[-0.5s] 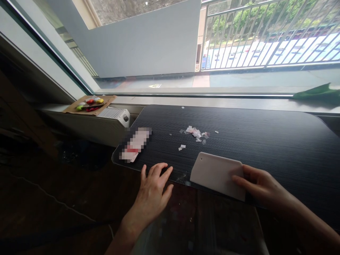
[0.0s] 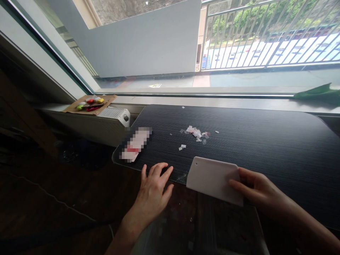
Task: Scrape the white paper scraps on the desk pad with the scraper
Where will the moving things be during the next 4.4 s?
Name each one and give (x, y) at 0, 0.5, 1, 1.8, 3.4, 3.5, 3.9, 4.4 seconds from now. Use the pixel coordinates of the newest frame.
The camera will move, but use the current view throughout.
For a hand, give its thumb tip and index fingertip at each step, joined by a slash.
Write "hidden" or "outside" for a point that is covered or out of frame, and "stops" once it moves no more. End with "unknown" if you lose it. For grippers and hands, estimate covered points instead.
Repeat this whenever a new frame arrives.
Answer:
beige plastic scraper: (215, 180) (215, 180) (222, 152) (228, 156) hidden hidden (277, 177) (257, 174)
white paper scrap: (183, 147) (183, 147) (183, 147) (201, 160) hidden (229, 169) (229, 174) (227, 185)
right hand: (228, 179)/(223, 182) (227, 180)/(228, 187) (231, 160)/(226, 158) (236, 160)/(235, 160) unknown

